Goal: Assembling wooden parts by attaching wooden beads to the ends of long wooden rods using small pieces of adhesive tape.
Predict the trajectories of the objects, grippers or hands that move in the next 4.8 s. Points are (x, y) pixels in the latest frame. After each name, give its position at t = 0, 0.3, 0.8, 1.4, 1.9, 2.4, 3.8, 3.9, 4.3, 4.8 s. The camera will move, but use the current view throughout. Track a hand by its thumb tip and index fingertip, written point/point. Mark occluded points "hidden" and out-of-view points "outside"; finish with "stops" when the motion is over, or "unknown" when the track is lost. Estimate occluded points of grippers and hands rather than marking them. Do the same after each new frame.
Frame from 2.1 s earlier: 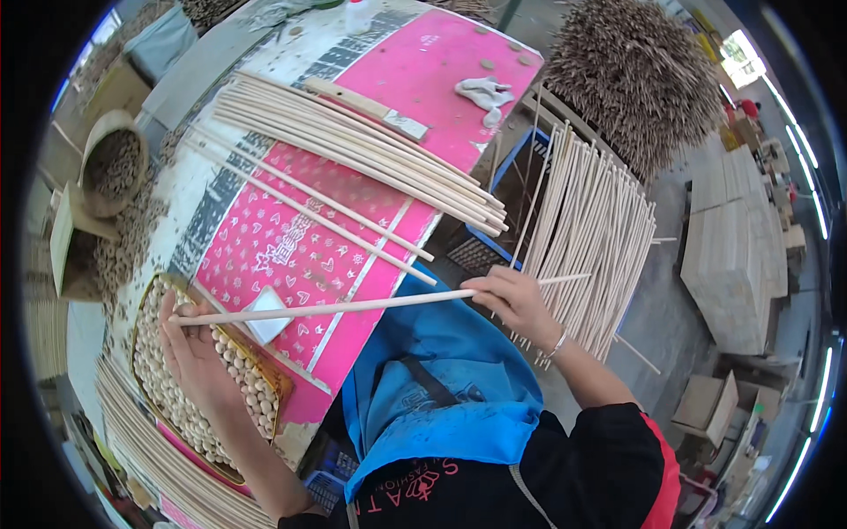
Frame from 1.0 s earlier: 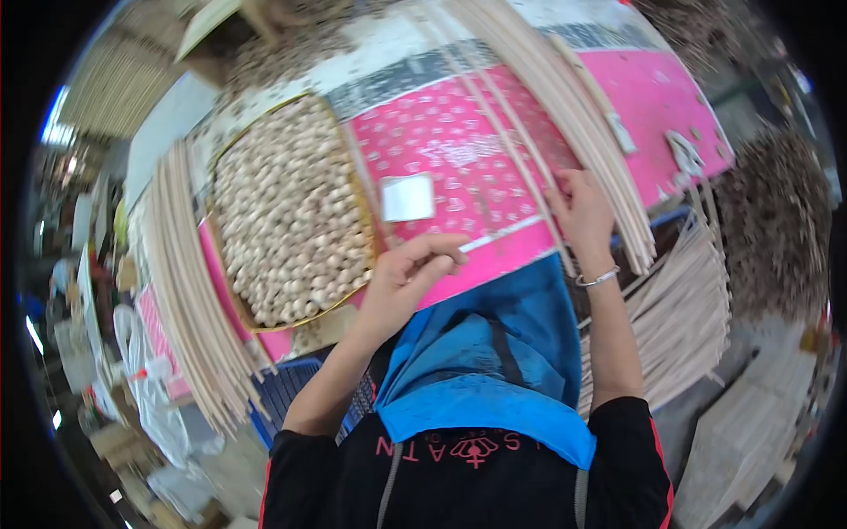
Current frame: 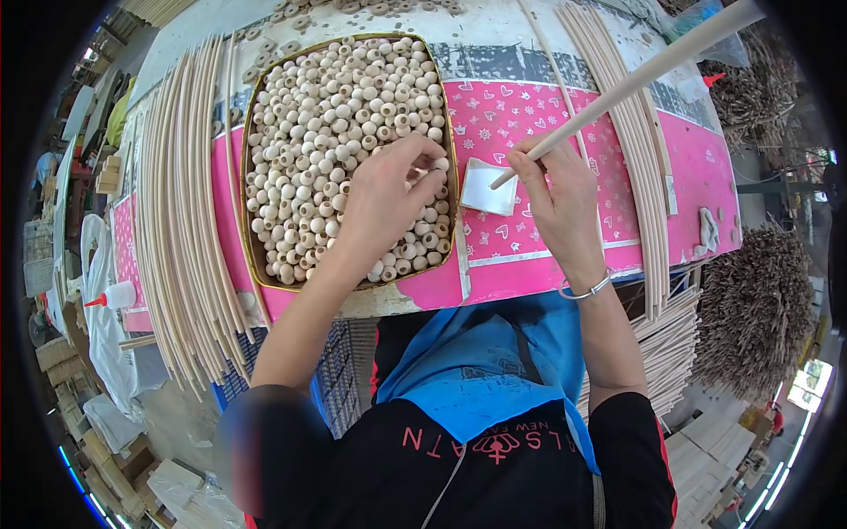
long wooden rod: (622, 90) (620, 101) (690, 160) (687, 181) (685, 199) (680, 231) (589, 254) (589, 260) (612, 273) (661, 359)
round wooden bead: (439, 164) (450, 181) (471, 175) (500, 181) (504, 189) (498, 189) (473, 120) (481, 123) (505, 115) hidden
left hand: (436, 174)/(439, 162) (448, 189)/(455, 170) (473, 182)/(473, 166) (500, 189)/(502, 174) (503, 195)/(508, 183) (494, 195)/(502, 184) (475, 114)/(503, 112) (482, 110)/(512, 119) (536, 118)/(539, 105) (558, 223)/(559, 186)
right hand: (510, 157)/(519, 154) (514, 154)/(517, 154) (618, 148)/(597, 149) (639, 166)/(609, 166) (635, 189)/(608, 183) (621, 216)/(595, 207) (609, 331)/(611, 320) (605, 333)/(606, 323) (592, 338)/(595, 326) (640, 362)/(639, 362)

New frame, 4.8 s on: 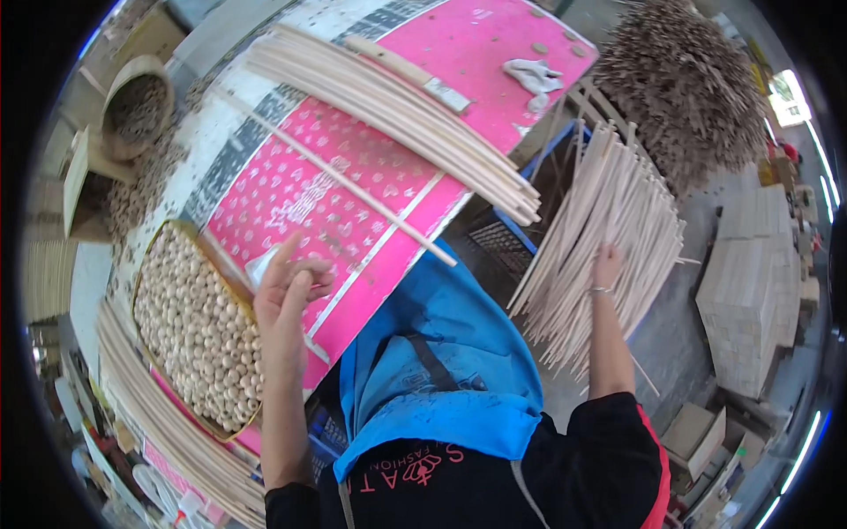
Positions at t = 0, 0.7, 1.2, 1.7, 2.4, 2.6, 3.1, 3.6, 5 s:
long wooden rod: (337, 176) (307, 171) (241, 231) (238, 197) (243, 151) (232, 151) (295, 124) (283, 146) (360, 233)
round wooden bead: hidden hidden hidden hidden hidden (228, 296) (242, 292) (254, 272) (253, 271)
left hand: (305, 269)/(296, 231) (334, 328)/(271, 271) (364, 377)/(274, 328) (270, 342)/(222, 314) (229, 291)/(224, 282) (229, 303)/(226, 291) (244, 298)/(241, 284) (255, 278)/(254, 265) (265, 279)/(239, 246)
right hand: (602, 239)/(603, 239) (364, 211)/(371, 223) (269, 275)/(271, 276) (278, 265)/(273, 254) (242, 252)/(243, 245) (244, 258)/(245, 251) (261, 192)/(263, 192) (252, 181)/(255, 187) (338, 231)/(327, 228)

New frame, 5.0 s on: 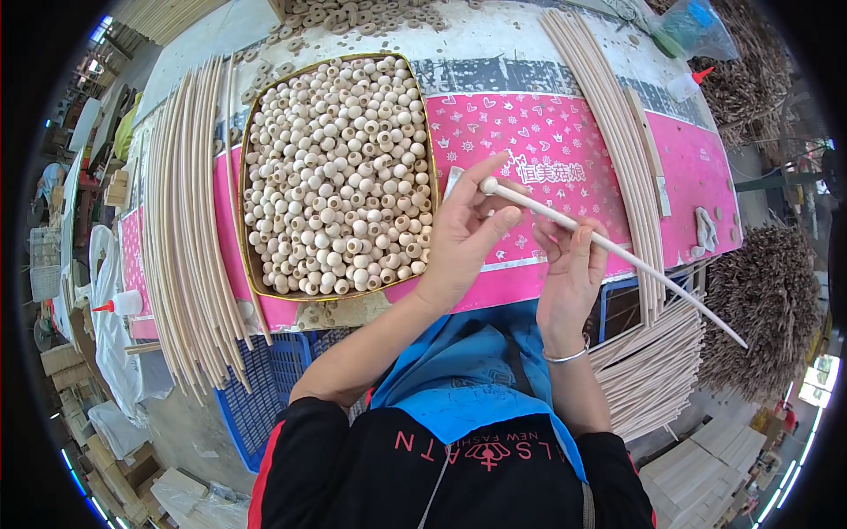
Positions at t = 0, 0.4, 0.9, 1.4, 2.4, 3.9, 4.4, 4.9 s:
long wooden rod: (622, 254) (597, 267) (607, 319) hidden hidden hidden hidden hidden
long wooden rod: hidden hidden hidden hidden hidden (718, 172) (697, 177) (686, 163)
round wooden bead: (488, 185) (452, 147) hidden hidden hidden hidden hidden hidden
gold-rimmed tray of wooden beads: (339, 176) (339, 176) (339, 176) (339, 176) (339, 176) (339, 176) (341, 171) (367, 181)
left hand: (512, 205)/(504, 156) (484, 161)/(482, 121) (614, 182)/(608, 152) (544, 253)/(551, 230) (529, 265)/(535, 244) (476, 217)/(461, 151) (440, 201)/(429, 173) (467, 237)/(466, 204)
right hand: (588, 230)/(577, 219) (624, 319)/(644, 301) (606, 366)/(601, 357) (611, 357)/(627, 366) (670, 323)/(681, 318) (669, 242)/(661, 236) (603, 211)/(600, 205) (608, 201)/(605, 200)

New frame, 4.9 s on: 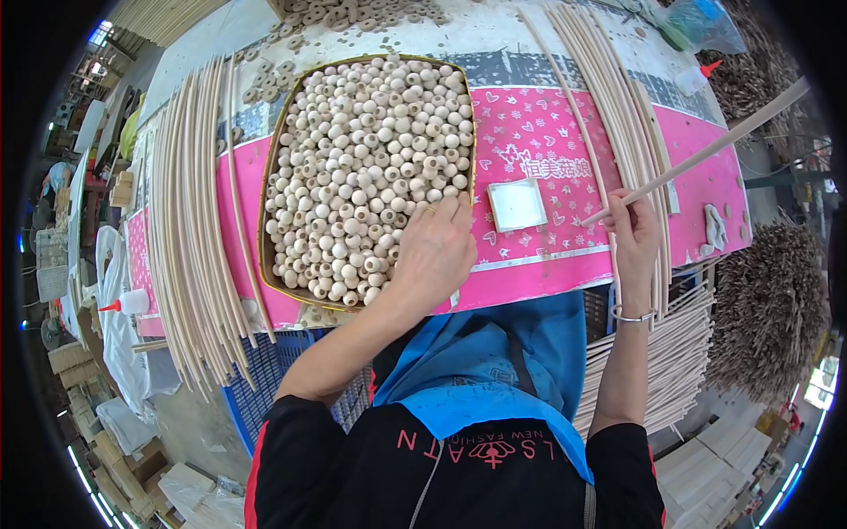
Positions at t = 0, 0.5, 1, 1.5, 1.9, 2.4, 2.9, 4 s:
long wooden rod: (695, 159) (672, 140) (643, 121) (691, 166) (693, 200) (684, 211) (677, 264) (656, 324)
round wooden bead: hidden hidden (449, 199) (483, 199) (513, 201) (516, 214) (523, 199) hidden
left hand: (470, 234)/(468, 201) (428, 174)/(436, 161) (449, 204)/(457, 184) (481, 201)/(489, 186) (512, 210)/(515, 194) (515, 224)/(519, 206) (534, 219)/(535, 185) (651, 187)/(643, 143)
right hand: (615, 198)/(612, 196) (587, 169)/(588, 168) (539, 178)/(542, 176) (605, 169)/(594, 166) (649, 194)/(624, 184) (630, 206)/(607, 199) (623, 233)/(605, 220) (620, 365)/(616, 358)

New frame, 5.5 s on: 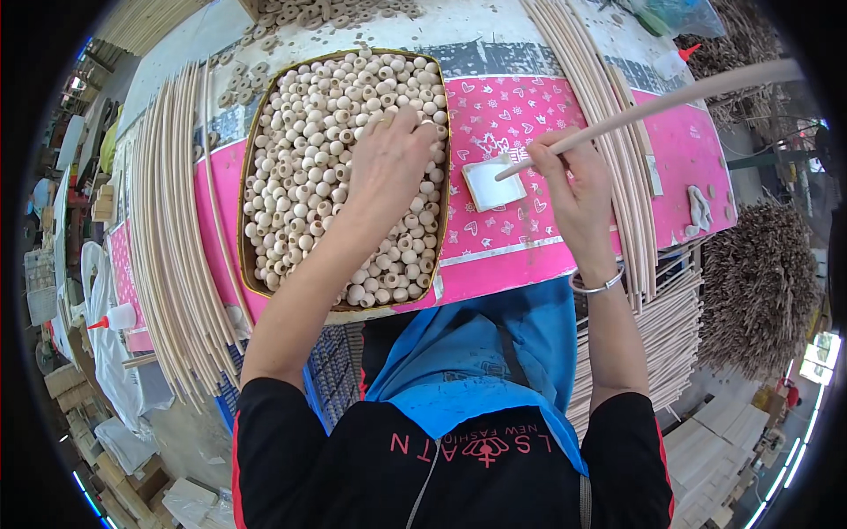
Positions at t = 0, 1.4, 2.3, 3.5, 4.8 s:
long wooden rod: (642, 110) (673, 188) (668, 223) (569, 261) hidden
round wooden bead: hidden (494, 188) (494, 200) (485, 97) hidden
left hand: (426, 148)/(429, 137) (492, 198)/(497, 179) (487, 201)/(504, 186) (514, 92)/(530, 71) (407, 170)/(418, 148)
right hand: (535, 148)/(538, 147) (637, 180)/(606, 174) (622, 210)/(597, 206) (570, 338)/(558, 337) (669, 224)/(661, 214)

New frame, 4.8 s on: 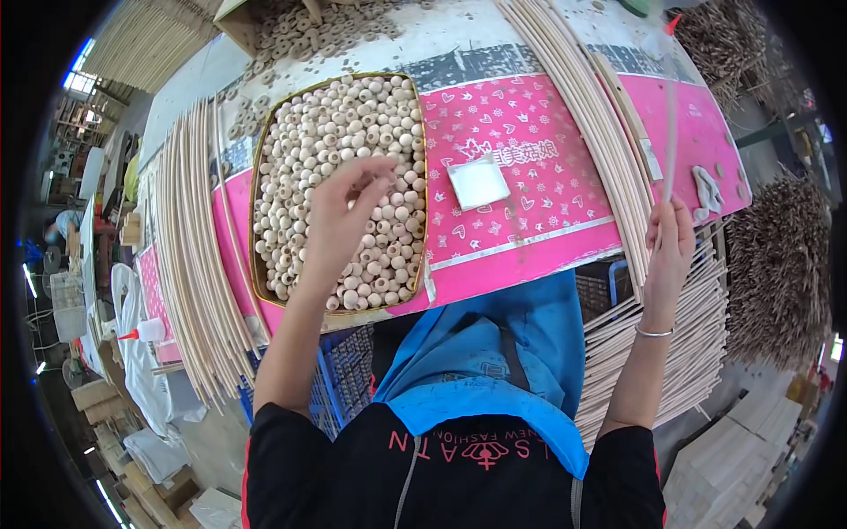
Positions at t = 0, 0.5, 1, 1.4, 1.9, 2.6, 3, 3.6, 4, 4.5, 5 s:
long wooden rod: (671, 139) (616, 87) (596, 88) (651, 114) (651, 136) (644, 182) (644, 222) (565, 236) (537, 253) hidden hidden
round wooden bead: hidden hidden (418, 165) (452, 174) (480, 178) (473, 181) (474, 179) (392, 149) (415, 84) hidden hidden
left hand: (387, 182)/(396, 161) (418, 149)/(416, 137) (425, 168)/(423, 162) (455, 178)/(457, 167) (478, 182)/(483, 170) (474, 186)/(482, 176) (474, 187)/(482, 163) (422, 147)/(428, 119) (482, 96)/(491, 67) (498, 221)/(509, 199) (448, 205)/(464, 183)
right hand: (666, 207)/(657, 197) (514, 148)/(518, 144) (503, 155)/(507, 152) (563, 129)/(557, 129) (572, 140)/(561, 138) (553, 173)/(547, 168) (579, 197)/(567, 193) (623, 290)/(636, 272) (592, 329)/(585, 326) (684, 324)/(696, 323) (655, 211)/(657, 209)

